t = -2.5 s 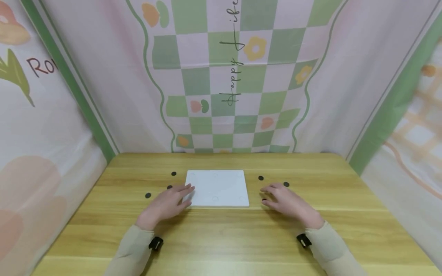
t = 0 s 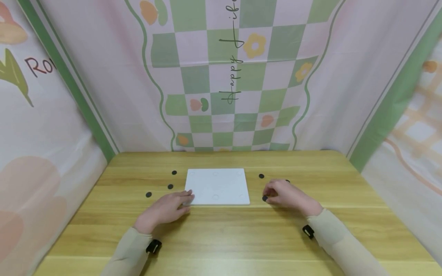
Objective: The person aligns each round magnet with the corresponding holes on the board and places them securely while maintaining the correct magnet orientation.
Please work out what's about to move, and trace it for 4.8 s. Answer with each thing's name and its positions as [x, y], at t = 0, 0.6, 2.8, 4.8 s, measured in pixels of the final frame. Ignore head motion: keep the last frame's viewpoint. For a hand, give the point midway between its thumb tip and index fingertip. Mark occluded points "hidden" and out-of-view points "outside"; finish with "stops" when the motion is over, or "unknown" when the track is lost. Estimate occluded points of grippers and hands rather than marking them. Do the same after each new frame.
round black magnet: [264, 199] [264, 198] [263, 197] [253, 191]
right hand: [274, 198] [274, 199] [274, 199] [263, 193]

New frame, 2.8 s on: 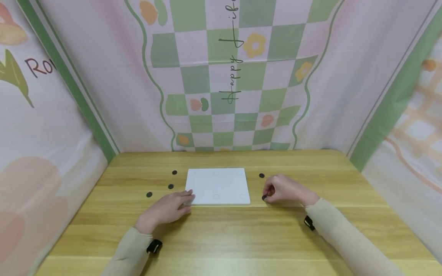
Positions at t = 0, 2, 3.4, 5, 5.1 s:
round black magnet: [264, 197] [253, 191] [246, 193] [243, 194] [243, 194]
right hand: [274, 198] [264, 192] [256, 193] [254, 195] [253, 195]

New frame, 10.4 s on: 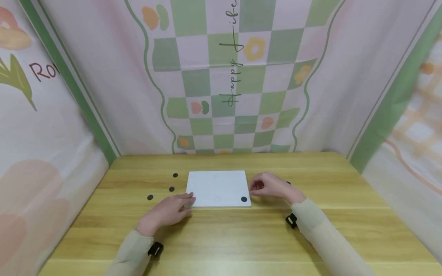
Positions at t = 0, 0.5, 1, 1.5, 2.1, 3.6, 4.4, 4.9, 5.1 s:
right hand: [259, 193] [270, 186] [285, 181] [296, 180] [297, 184] [295, 184] stops

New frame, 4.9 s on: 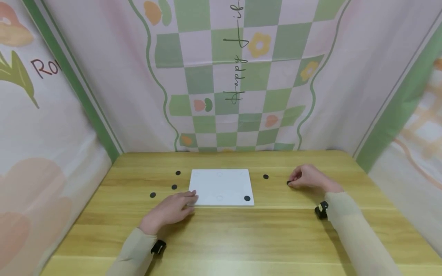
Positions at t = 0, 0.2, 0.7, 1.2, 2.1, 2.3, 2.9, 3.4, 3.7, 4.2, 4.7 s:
round black magnet: [289, 182] [288, 182] [282, 179] [275, 176] [264, 173] [261, 173] [255, 172] [250, 172] [248, 172] [245, 172] [243, 173]
right hand: [299, 183] [298, 182] [292, 180] [284, 177] [273, 174] [270, 174] [264, 173] [259, 173] [257, 173] [254, 173] [253, 174]

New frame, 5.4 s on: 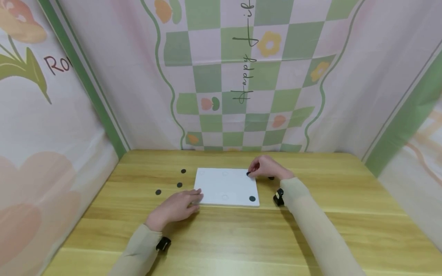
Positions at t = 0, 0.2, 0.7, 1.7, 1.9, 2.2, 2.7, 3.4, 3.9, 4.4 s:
right hand: [258, 175] [257, 174] [258, 174] [258, 174] [258, 174] [259, 174] [259, 174] [269, 173] [277, 175] [281, 177]

